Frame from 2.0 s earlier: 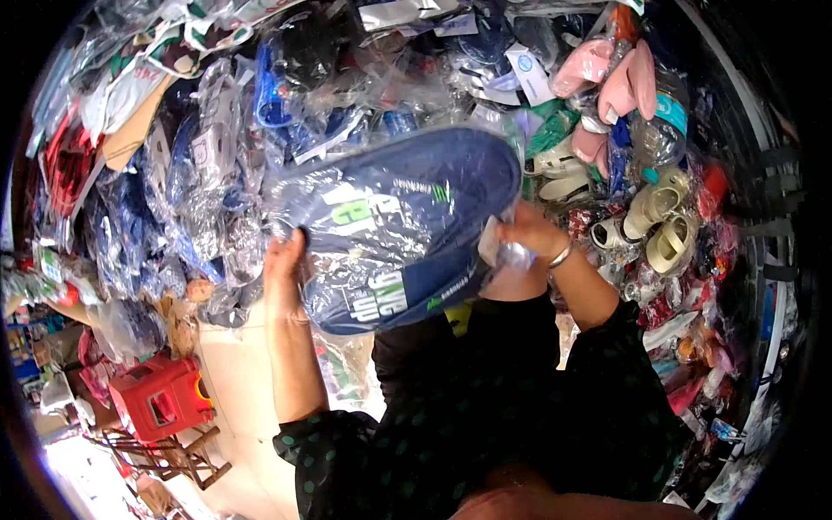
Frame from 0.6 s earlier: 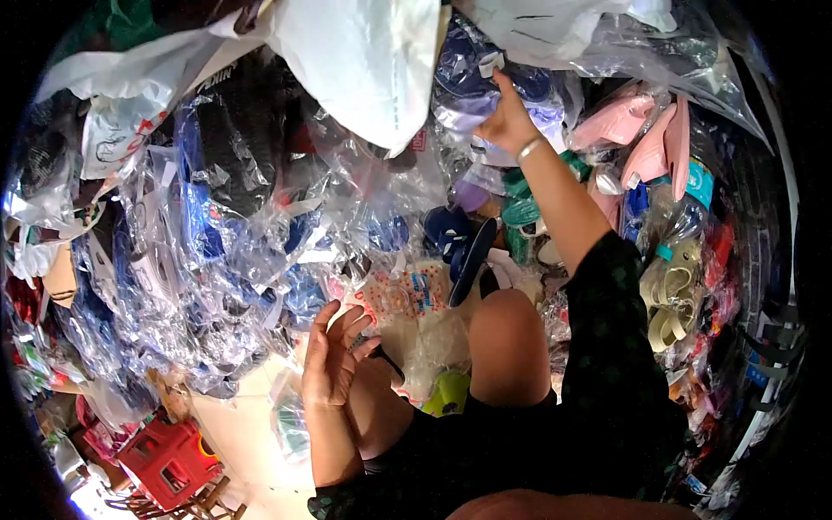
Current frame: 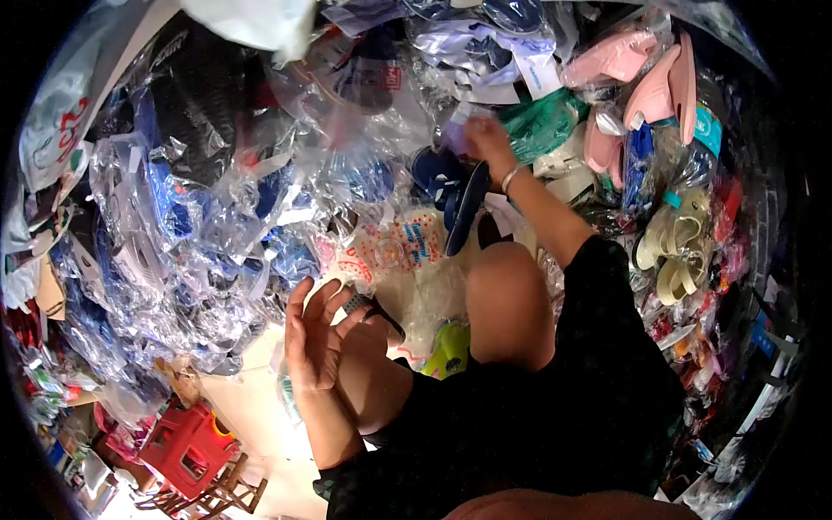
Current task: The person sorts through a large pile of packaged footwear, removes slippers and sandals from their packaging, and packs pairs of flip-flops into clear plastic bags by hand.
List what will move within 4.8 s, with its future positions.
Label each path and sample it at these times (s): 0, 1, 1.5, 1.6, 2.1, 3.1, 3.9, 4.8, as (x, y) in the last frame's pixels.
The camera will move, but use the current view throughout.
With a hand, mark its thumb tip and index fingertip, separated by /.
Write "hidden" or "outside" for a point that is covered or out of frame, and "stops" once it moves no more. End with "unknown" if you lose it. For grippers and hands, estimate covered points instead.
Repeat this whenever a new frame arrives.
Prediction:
pair of navy flip-flops with white tag: (452, 195) (484, 197) (462, 418) (461, 429) (410, 453) (398, 417) (435, 401) (509, 304)
left hand: (291, 320)/(308, 279) (321, 358)/(312, 315) (398, 451)/(411, 379) (411, 453)/(437, 393) (363, 480)/(365, 434) (360, 462)/(340, 439) (439, 449)/(369, 435) (369, 290)/(361, 283)
right hand: (460, 128)/(466, 119) (536, 189)/(533, 163) (569, 374)/(548, 333) (543, 392)/(518, 351) (472, 403)/(462, 351) (470, 401)/(460, 367) (466, 440)/(460, 381) (527, 333)/(527, 303)

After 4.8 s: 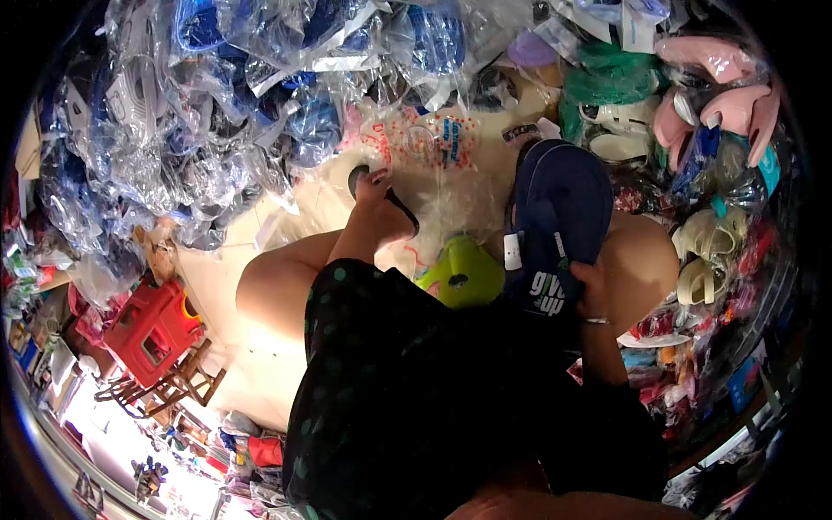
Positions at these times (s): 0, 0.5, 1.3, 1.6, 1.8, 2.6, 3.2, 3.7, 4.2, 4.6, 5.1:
pair of navy flip-flops with white tag: (556, 227) (571, 231) (529, 264) (546, 278) (548, 282) (544, 278) (484, 317) (455, 304) (467, 323) (441, 331) (456, 323)
clear plastic bag with red and blue print: (419, 146) (429, 163) (450, 295) (471, 304) (475, 308) (463, 299) (417, 261) (319, 243) (313, 253) (354, 269) (342, 239)
left hand: (387, 178)/(379, 169) (397, 169)/(400, 155) (475, 322)/(474, 304) (467, 310)/(464, 309) (466, 308)/(456, 291) (455, 287)/(451, 280) (406, 249)/(399, 235) (417, 280)/(411, 268) (375, 306)/(371, 306) (368, 307)/(366, 306) (399, 314)/(393, 314)
right hand: (570, 265)/(571, 234) (589, 262)/(584, 252) (569, 276)/(536, 262) (577, 292)/(545, 275) (577, 296)/(545, 279) (584, 293)/(552, 271) (502, 345)/(515, 291) (469, 327)/(484, 292) (491, 336)/(482, 286) (456, 348)/(468, 301) (466, 332)/(466, 285)

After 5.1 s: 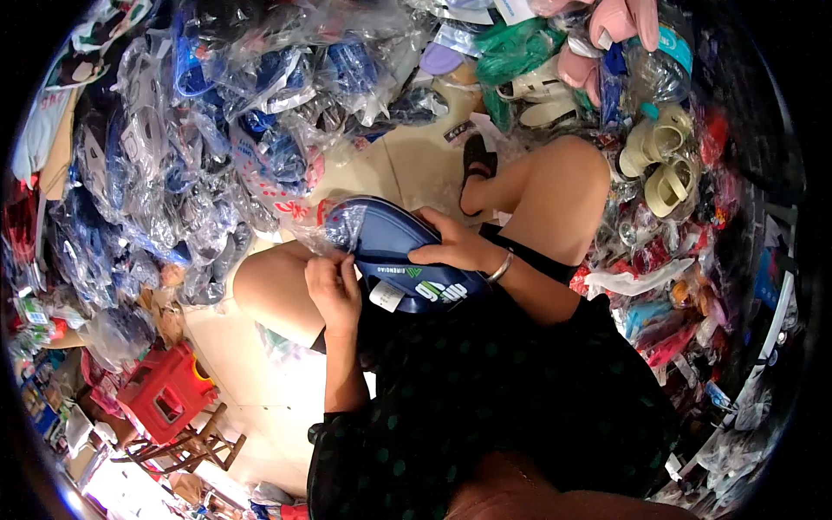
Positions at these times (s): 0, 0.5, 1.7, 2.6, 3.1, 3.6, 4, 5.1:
pair of navy flip-flops with white tag: (403, 257) (336, 291) (292, 305) (324, 291) (328, 294) (322, 277) (367, 217) (379, 180)
clear plastic bag with red and blue print: (289, 188) (280, 209) (244, 223) (213, 267) (217, 265) (210, 272) (259, 245) (311, 187)
bagged pair of grey slippers: (416, 105) (416, 105) (386, 146) (172, 163) (122, 142) (125, 140) (207, 116) (400, 285)
left hand: (350, 257)/(344, 258) (286, 275)/(258, 266) (227, 332)/(230, 307) (242, 342)/(232, 319) (237, 339)/(234, 314) (237, 317)/(228, 310) (305, 226)/(275, 220) (369, 315)/(359, 312)
right hand: (412, 258)/(406, 224) (374, 189)/(366, 200) (402, 151)/(402, 143) (216, 219)/(202, 186) (151, 169)/(132, 168) (133, 159)/(137, 154) (299, 179)/(284, 139) (433, 285)/(435, 272)

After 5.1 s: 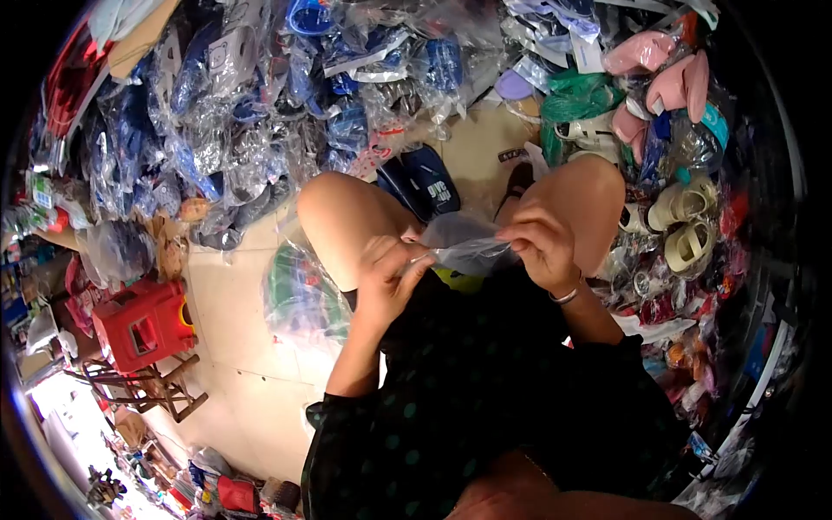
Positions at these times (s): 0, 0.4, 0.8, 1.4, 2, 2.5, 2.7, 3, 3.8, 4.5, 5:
bagged pair of grey slippers: (463, 244) (489, 237) (539, 294) (534, 284) (483, 269) (487, 253) (484, 265) (476, 270) (485, 263) (456, 279) (445, 285)
left hand: (430, 261)/(419, 257) (428, 293)/(416, 298) (339, 279)/(407, 296) (500, 253)/(490, 245) (482, 239)/(453, 206) (446, 189)/(436, 203) (439, 198)/(396, 209) (446, 235)/(406, 233) (445, 281)/(459, 282) (447, 236)/(442, 233) (440, 241)/(436, 231)
right hand: (505, 239)/(508, 230) (536, 260)/(551, 245) (613, 261)/(583, 296) (499, 223)/(484, 218) (487, 280)/(510, 267) (461, 214)/(463, 196) (446, 213)/(453, 195) (432, 244)/(476, 218) (487, 263)/(519, 242) (444, 218)/(435, 211) (442, 211)/(431, 204)

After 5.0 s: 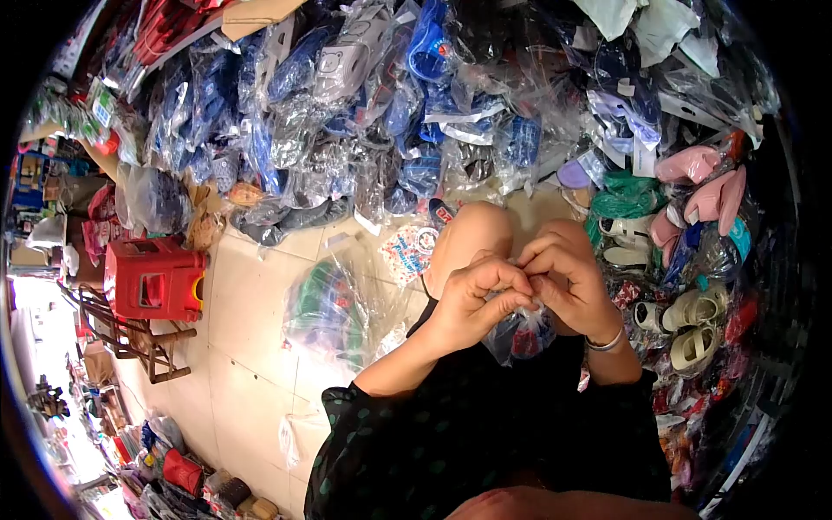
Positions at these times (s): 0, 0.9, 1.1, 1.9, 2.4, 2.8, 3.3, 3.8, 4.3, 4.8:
bagged pair of grey slippers: (520, 333) (522, 316) (522, 319) (517, 321) (519, 321) (516, 308) (523, 329) (518, 342) (539, 325) (531, 318)
left hand: (523, 298)/(521, 290) (514, 274)/(518, 264) (518, 275)/(521, 265) (530, 279)/(524, 250) (533, 304)/(536, 280) (502, 283)/(491, 284) (522, 302)/(539, 309) (534, 306)/(533, 294) (537, 278)/(544, 280) (526, 289)/(523, 281)
right hand: (534, 276)/(529, 269) (535, 262)/(535, 254) (532, 265)/(528, 256) (536, 251)/(534, 246) (553, 279)/(551, 275) (584, 267)/(573, 277) (577, 289)/(572, 285) (511, 308)/(515, 290) (552, 266)/(542, 263) (541, 294)/(560, 286)

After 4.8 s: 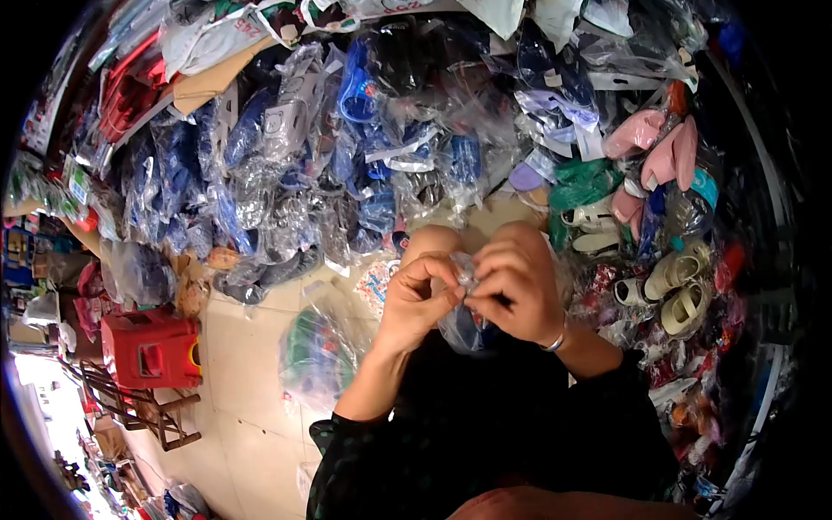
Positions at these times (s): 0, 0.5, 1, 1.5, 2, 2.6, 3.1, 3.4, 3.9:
bagged pair of grey slippers: (465, 318) (456, 323) (457, 319) (473, 299) (495, 253) (283, 120) (284, 94) stops
left hand: (460, 294)/(452, 287) (434, 276)/(422, 272) (425, 286)/(414, 285) (454, 313)/(442, 292) (478, 309)/(446, 244) (265, 145)/(270, 146) (350, 176)/(331, 162) (325, 192)/(314, 182) (335, 186)/(334, 182)
right hand: (471, 295)/(484, 284) (453, 304)/(462, 290) (451, 282)/(451, 278) (490, 256)/(489, 254) (528, 229)/(529, 204) (505, 199)/(495, 187) (466, 226)/(467, 223) (453, 292)/(453, 287) (418, 260)/(428, 259)

